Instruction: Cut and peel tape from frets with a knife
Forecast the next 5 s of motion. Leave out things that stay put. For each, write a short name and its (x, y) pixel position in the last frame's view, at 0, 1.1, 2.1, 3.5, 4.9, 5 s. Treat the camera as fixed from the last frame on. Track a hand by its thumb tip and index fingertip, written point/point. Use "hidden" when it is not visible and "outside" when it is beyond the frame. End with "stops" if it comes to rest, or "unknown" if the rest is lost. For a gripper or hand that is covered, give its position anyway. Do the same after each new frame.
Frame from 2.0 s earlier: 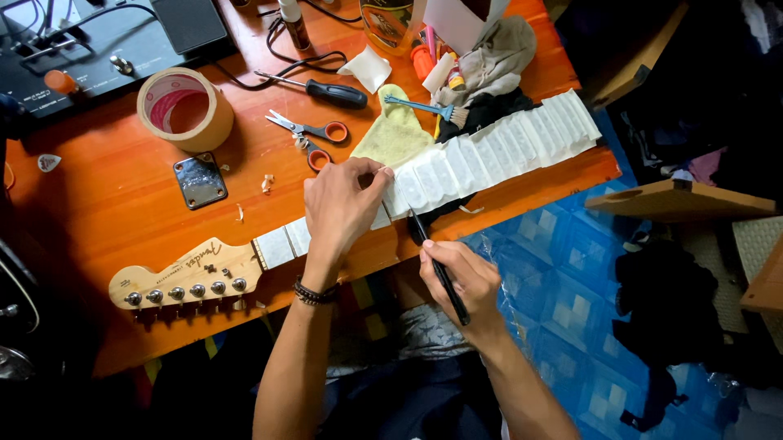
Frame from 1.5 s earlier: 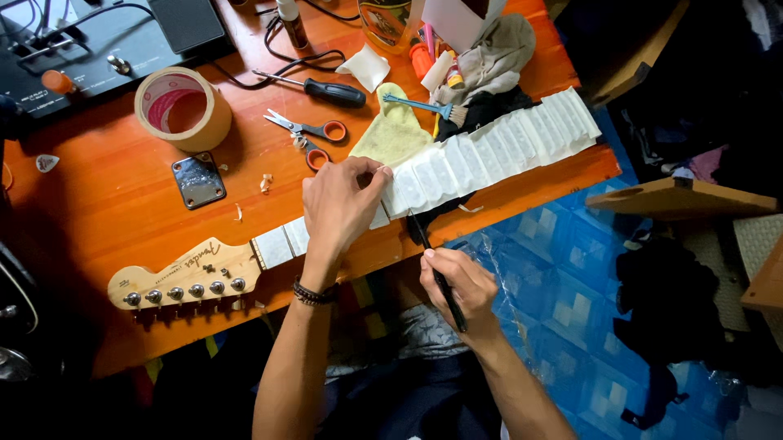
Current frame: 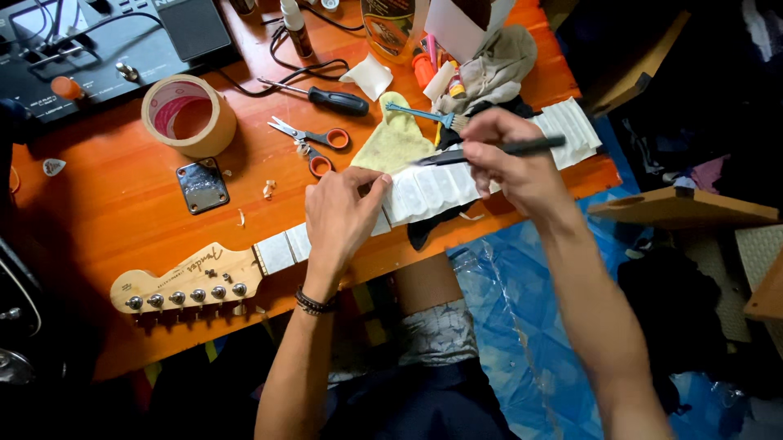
black craft knife: (489, 150) (411, 112) (393, 121) (415, 89) (407, 164) (407, 163)
left hand: (380, 180)/(386, 186) (390, 203)/(366, 157) (390, 205)/(365, 156) (382, 185)/(373, 169) (386, 181)/(390, 183) (383, 181)/(386, 183)
right hand: (463, 146)/(463, 137) (393, 105)/(400, 127) (377, 118)/(387, 129) (395, 90)/(408, 104) (395, 173)/(393, 167) (397, 171)/(395, 166)

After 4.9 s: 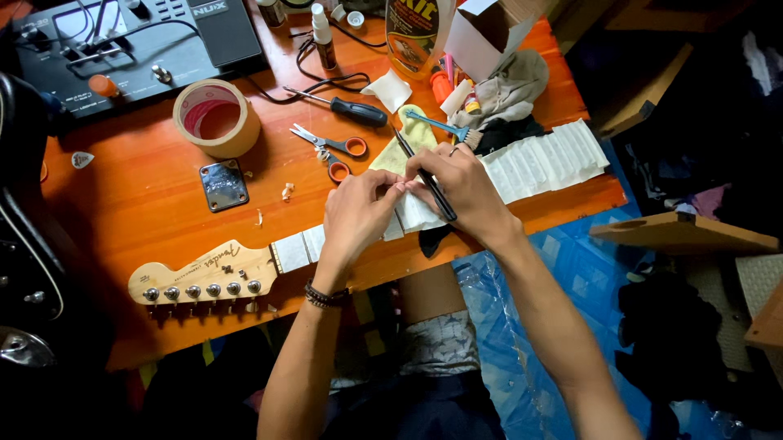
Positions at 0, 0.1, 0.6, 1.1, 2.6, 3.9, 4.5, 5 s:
black craft knife: (423, 174) (423, 173) (434, 186) (444, 223) (504, 334) (509, 339) (509, 340) (511, 349)
thin strip of masking tape: (405, 183) (406, 183) (412, 194) (420, 226) (468, 323) (475, 326) (475, 327) (477, 335)
left hand: (402, 189)/(404, 192) (400, 188)/(401, 192) (400, 187)/(403, 192) (400, 188)/(402, 192) (432, 208)/(425, 185) (429, 248)/(396, 203) (418, 219)/(402, 203) (410, 200)/(402, 201)
right hand: (411, 182)/(409, 175) (413, 180)/(412, 175) (421, 193)/(418, 193) (431, 225)/(429, 235) (478, 336)/(494, 336) (485, 336)/(501, 336) (485, 337)/(503, 338) (488, 345)/(504, 346)

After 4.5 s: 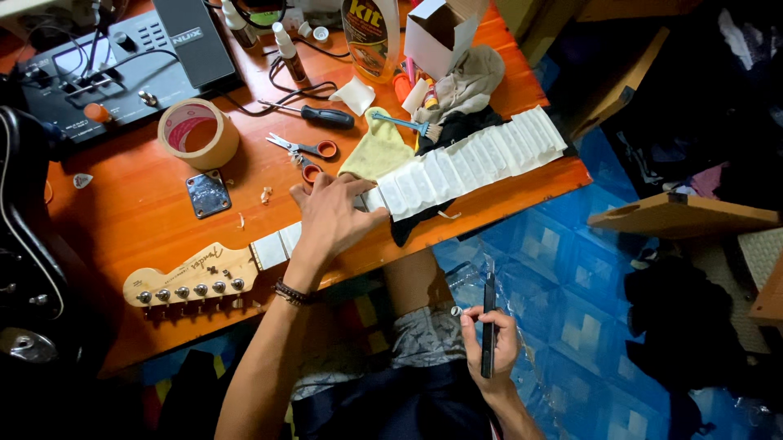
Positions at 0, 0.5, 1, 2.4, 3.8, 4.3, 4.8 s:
black craft knife: (488, 320) (490, 328) (494, 330) (505, 288) (544, 286) (542, 300) (511, 240)
thin strip of masking tape: (455, 310) (457, 317) (460, 318) (468, 281) hidden hidden hidden
left hand: (388, 208)/(377, 196) (378, 190)/(373, 193) (371, 181)/(375, 184) (364, 231)/(346, 206) (328, 236)/(317, 211) (319, 235)/(320, 226) (382, 201)/(363, 187)
right hand: (466, 319)/(482, 318) (468, 326)/(482, 326) (471, 328)/(486, 328) (479, 285)/(496, 283) (525, 270)/(539, 273) (525, 292)/(537, 289) (494, 233)/(492, 220)

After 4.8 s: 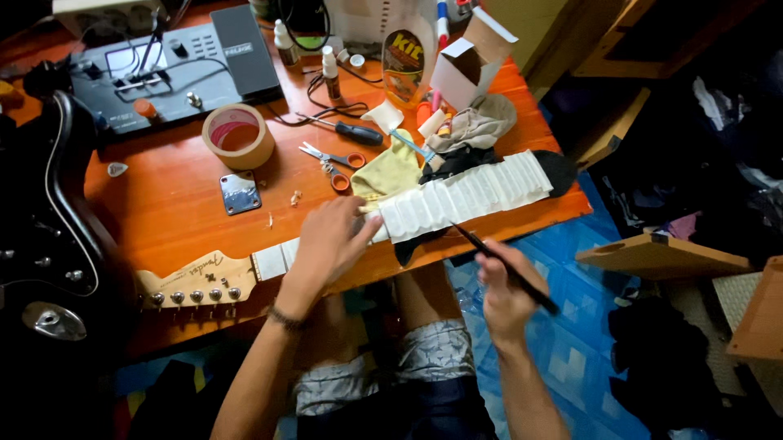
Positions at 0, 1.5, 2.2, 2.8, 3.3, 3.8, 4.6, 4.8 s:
black craft knife: (504, 266) (431, 237) (418, 243) (415, 251) (419, 260) (426, 277) (431, 289) (437, 294)
left hand: (382, 221)/(365, 206) (388, 216)/(380, 217) stops
right hand: (489, 258)/(487, 246) (410, 218)/(411, 214) (401, 225)/(400, 221) (399, 236)/(395, 230) (402, 242)/(399, 237) (407, 256)/(403, 251) (415, 271)/(416, 269) (420, 277)/(421, 272)

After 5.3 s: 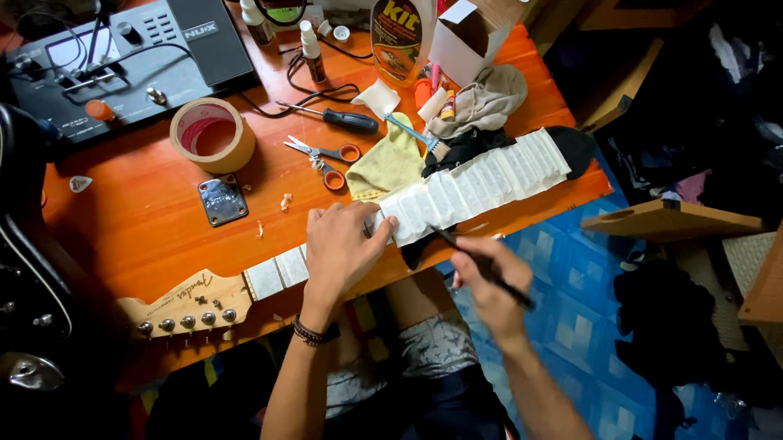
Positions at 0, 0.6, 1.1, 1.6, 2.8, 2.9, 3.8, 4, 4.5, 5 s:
black craft knife: (482, 266) (470, 153) (444, 128) (410, 141) (379, 138) (378, 136) (478, 182) (464, 212) (449, 233) (441, 245)
right hand: (455, 255)/(457, 245) (441, 159)/(435, 152) (429, 131)/(424, 130) (396, 158)/(397, 154) (379, 158)/(378, 157) (376, 157)/(378, 156) (440, 181)/(444, 173) (435, 204)/(440, 200) (422, 216)/(426, 212) (420, 222)/(421, 221)

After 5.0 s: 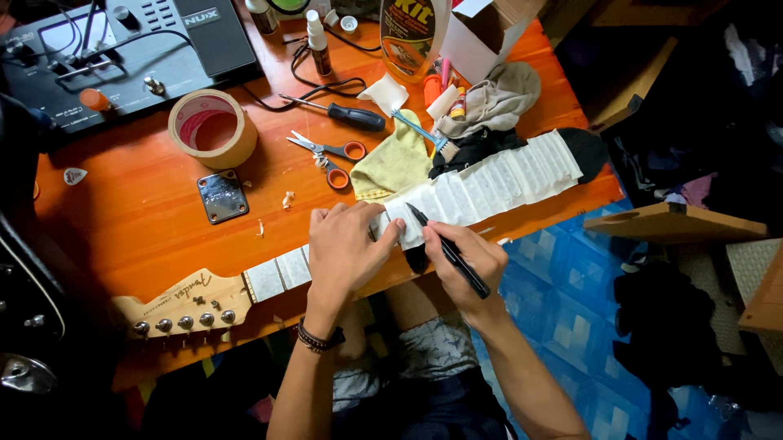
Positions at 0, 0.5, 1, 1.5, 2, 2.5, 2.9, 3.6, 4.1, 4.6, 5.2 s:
black craft knife: (448, 251) (443, 257) (442, 256) (442, 260) (447, 275) (451, 285) (454, 296) (456, 303) (462, 312) (461, 306) (457, 303)
right hand: (426, 226)/(428, 226) (417, 235)/(419, 236) (416, 235)/(416, 235) (419, 241)/(418, 241) (423, 254)/(424, 254) (427, 263)/(428, 263) (429, 276)/(429, 272) (431, 280)/(429, 277) (440, 292)/(442, 290) (439, 282)/(438, 278) (434, 280)/(432, 276)

